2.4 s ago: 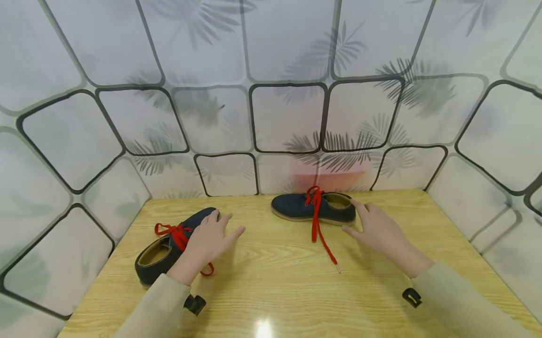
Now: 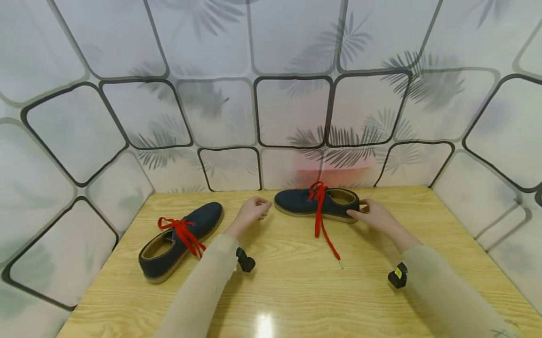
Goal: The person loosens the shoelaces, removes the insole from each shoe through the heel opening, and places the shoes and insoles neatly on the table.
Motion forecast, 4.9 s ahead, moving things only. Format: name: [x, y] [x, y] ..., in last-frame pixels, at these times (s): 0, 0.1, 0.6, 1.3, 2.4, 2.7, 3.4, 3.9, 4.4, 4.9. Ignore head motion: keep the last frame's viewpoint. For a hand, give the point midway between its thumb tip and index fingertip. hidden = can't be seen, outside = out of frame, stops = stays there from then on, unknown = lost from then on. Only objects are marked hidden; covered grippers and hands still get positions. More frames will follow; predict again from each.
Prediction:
navy shoe with red laces: [316, 203] [316, 203] [316, 202] [315, 205] [306, 216] [300, 223] [295, 239] [292, 248] stops
red shoelace: [320, 200] [320, 200] [320, 200] [319, 201] [311, 211] [306, 218] [300, 233] [298, 240] [297, 244] [297, 244]
left hand: [269, 202] [270, 202] [276, 199] [276, 202] [259, 218] [252, 226] [244, 246] [242, 255] stops
right hand: [354, 207] [354, 207] [354, 207] [352, 207] [346, 218] [342, 225] [338, 237] [337, 244] [334, 249] [333, 250]

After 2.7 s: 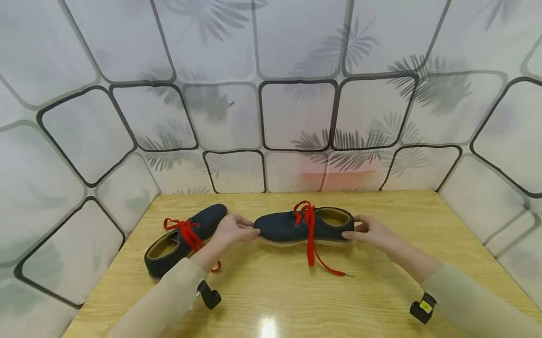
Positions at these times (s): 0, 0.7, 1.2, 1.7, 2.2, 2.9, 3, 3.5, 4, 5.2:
navy shoe with red laces: [304, 226] [299, 242] [296, 251] [295, 254] [295, 254] [295, 255] [295, 255] [295, 255] hidden [295, 255]
red shoelace: [310, 221] [304, 236] [302, 243] [300, 247] stops
left hand: [256, 228] [248, 248] [246, 257] [246, 260] [247, 259] [254, 254] stops
right hand: [346, 228] [343, 240] [341, 248] [338, 252] [337, 254] [338, 254] [339, 253] [334, 240] [323, 232] [302, 237]

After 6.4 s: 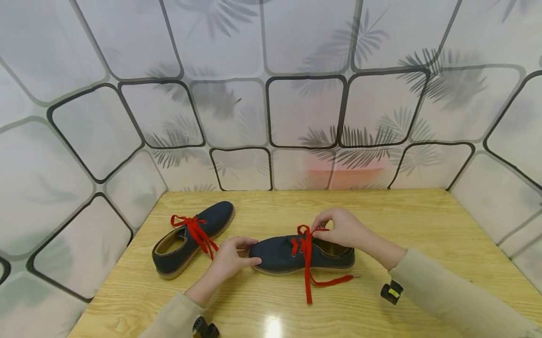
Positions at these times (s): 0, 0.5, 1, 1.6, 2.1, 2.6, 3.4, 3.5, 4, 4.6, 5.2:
right hand: [312, 235] [309, 236] [312, 234] [318, 225] [312, 234] [317, 225] [312, 235] [313, 234] [316, 226] [311, 235] [313, 235]

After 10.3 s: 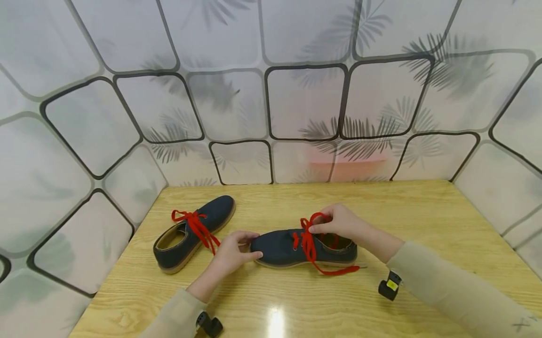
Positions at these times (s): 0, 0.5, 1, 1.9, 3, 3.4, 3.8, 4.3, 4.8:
right hand: [312, 231] [316, 223] [322, 215] [315, 230] [322, 214] [316, 225] [313, 230] [318, 221] [320, 218]

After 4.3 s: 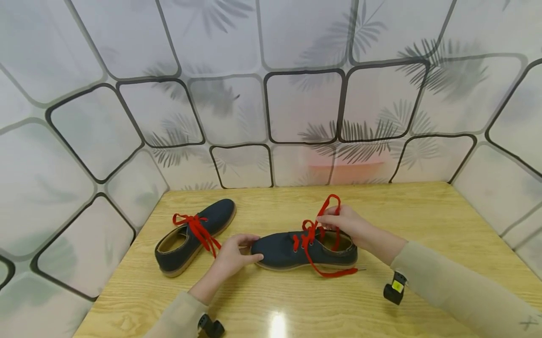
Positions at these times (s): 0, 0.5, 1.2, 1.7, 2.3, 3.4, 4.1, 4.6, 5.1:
right hand: [318, 223] [320, 220] [312, 231] [316, 225] [323, 215] [328, 210] [340, 206] [331, 210] [310, 228]

